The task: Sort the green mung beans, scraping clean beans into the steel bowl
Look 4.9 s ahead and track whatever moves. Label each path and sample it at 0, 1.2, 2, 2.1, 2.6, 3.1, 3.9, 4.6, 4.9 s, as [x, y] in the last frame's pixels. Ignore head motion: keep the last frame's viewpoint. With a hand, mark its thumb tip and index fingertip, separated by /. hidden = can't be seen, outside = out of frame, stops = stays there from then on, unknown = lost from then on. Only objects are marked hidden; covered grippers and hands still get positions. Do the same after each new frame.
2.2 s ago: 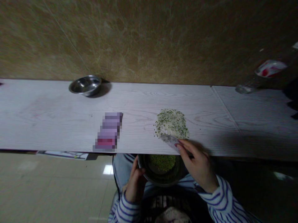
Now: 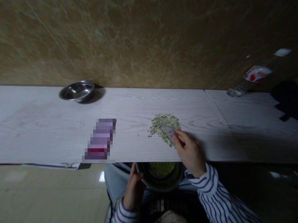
clear plastic protractor: [169, 131] [183, 147] [181, 152] [182, 153] [181, 156] [179, 153] [177, 156] [175, 148] [172, 153]
right hand: [174, 136]/[172, 132] [194, 152]/[192, 147] [192, 156]/[190, 152] [193, 156]/[190, 152] [193, 160]/[190, 156] [189, 156]/[187, 151] [189, 158]/[184, 154] [185, 149]/[181, 146] [183, 153]/[178, 151]

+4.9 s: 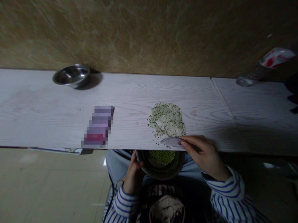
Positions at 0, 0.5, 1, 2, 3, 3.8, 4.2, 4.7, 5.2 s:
clear plastic protractor: [171, 142] [167, 140] [175, 131] [177, 138] [174, 136] [167, 142] [162, 140] [166, 142] [166, 133]
right hand: [183, 143]/[178, 140] [178, 140]/[173, 137] [185, 133]/[183, 129] [187, 141]/[184, 136] [183, 139]/[180, 136] [178, 145]/[175, 140] [172, 141]/[167, 137] [176, 146]/[173, 141] [173, 137]/[170, 131]

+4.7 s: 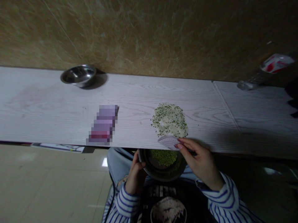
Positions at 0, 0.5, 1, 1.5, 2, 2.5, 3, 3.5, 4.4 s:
clear plastic protractor: [169, 142] [169, 133] [175, 126] [169, 136] [175, 140] [175, 143] [173, 144] [172, 142] [175, 137]
right hand: [179, 146]/[176, 141] [176, 137]/[173, 132] [183, 131]/[181, 126] [179, 139]/[175, 134] [185, 143]/[181, 138] [184, 146]/[182, 141] [184, 146]/[181, 142] [181, 144]/[178, 140] [184, 141]/[181, 136]

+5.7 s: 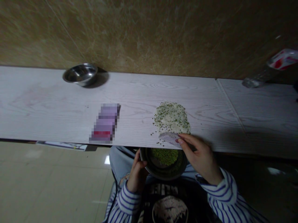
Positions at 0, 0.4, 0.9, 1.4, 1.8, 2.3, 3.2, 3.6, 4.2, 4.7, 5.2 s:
clear plastic protractor: [170, 138] [173, 131] [165, 131] [157, 131] [161, 137] [150, 145] [180, 139] [192, 139] [207, 121] [186, 139] [173, 121]
steel bowl of green mung beans: [164, 160] [163, 160] [160, 159] [154, 159] [156, 160] [155, 162] [150, 165] [153, 166] [167, 162] [164, 165] [167, 163]
left hand: [146, 161]/[145, 147] [145, 161]/[144, 147] [143, 161]/[142, 147] [136, 161]/[135, 146] [138, 161]/[138, 146] [137, 164]/[137, 147] [136, 177]/[134, 163] [137, 176]/[135, 163] [150, 164]/[148, 154] [146, 167]/[146, 154] [149, 162]/[149, 149]
right hand: [179, 140]/[176, 136] [180, 135]/[177, 130] [173, 133]/[170, 129] [167, 130]/[161, 128] [171, 136]/[166, 133] [161, 145]/[156, 142] [190, 143]/[187, 137] [202, 142]/[199, 136] [215, 123]/[211, 119] [196, 136]/[190, 134] [182, 119]/[177, 119]

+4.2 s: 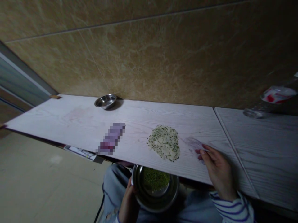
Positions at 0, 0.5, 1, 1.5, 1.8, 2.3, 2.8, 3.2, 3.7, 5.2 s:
clear plastic protractor: [195, 147] [172, 161] [164, 143] [176, 136] [169, 139] [194, 142] [179, 147] [171, 150] [182, 160] [173, 163]
steel bowl of green mung beans: [155, 185] [152, 187] [156, 185] [157, 188] [158, 188] [159, 188] [160, 188] [159, 188] [160, 189] [157, 187]
pile of mixed rice and mung beans: [164, 142] [164, 142] [163, 136] [165, 138] [164, 138] [166, 139] [163, 138] [160, 139] stops
left hand: [138, 181]/[140, 172] [134, 184]/[138, 171] [138, 180]/[142, 167] [140, 182]/[144, 168] [140, 181]/[145, 168] [143, 179]/[147, 168] [143, 182]/[147, 170] [142, 184]/[147, 169] [142, 184]/[147, 170] [139, 184]/[145, 171]
right hand: [200, 149]/[201, 146] [180, 160]/[177, 158] [171, 141]/[167, 141] [181, 137]/[180, 136] [174, 143]/[172, 140] [198, 144]/[201, 143] [179, 150]/[182, 148] [173, 154]/[174, 152] [188, 165]/[190, 163] [179, 165]/[178, 162]

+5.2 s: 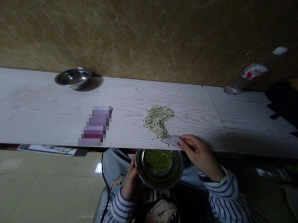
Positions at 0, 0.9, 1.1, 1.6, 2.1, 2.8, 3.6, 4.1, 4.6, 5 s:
clear plastic protractor: [173, 141] [165, 142] [170, 138] [173, 135] [171, 138] [169, 142] [173, 143] [170, 145] stops
right hand: [180, 142]/[178, 139] [173, 143]/[171, 141] [176, 140]/[174, 139] [177, 137]/[175, 134] [177, 140]/[175, 138] [177, 144]/[175, 141] [181, 146]/[180, 143] [180, 147]/[178, 145] [179, 147]/[178, 144] [179, 145]/[177, 142]

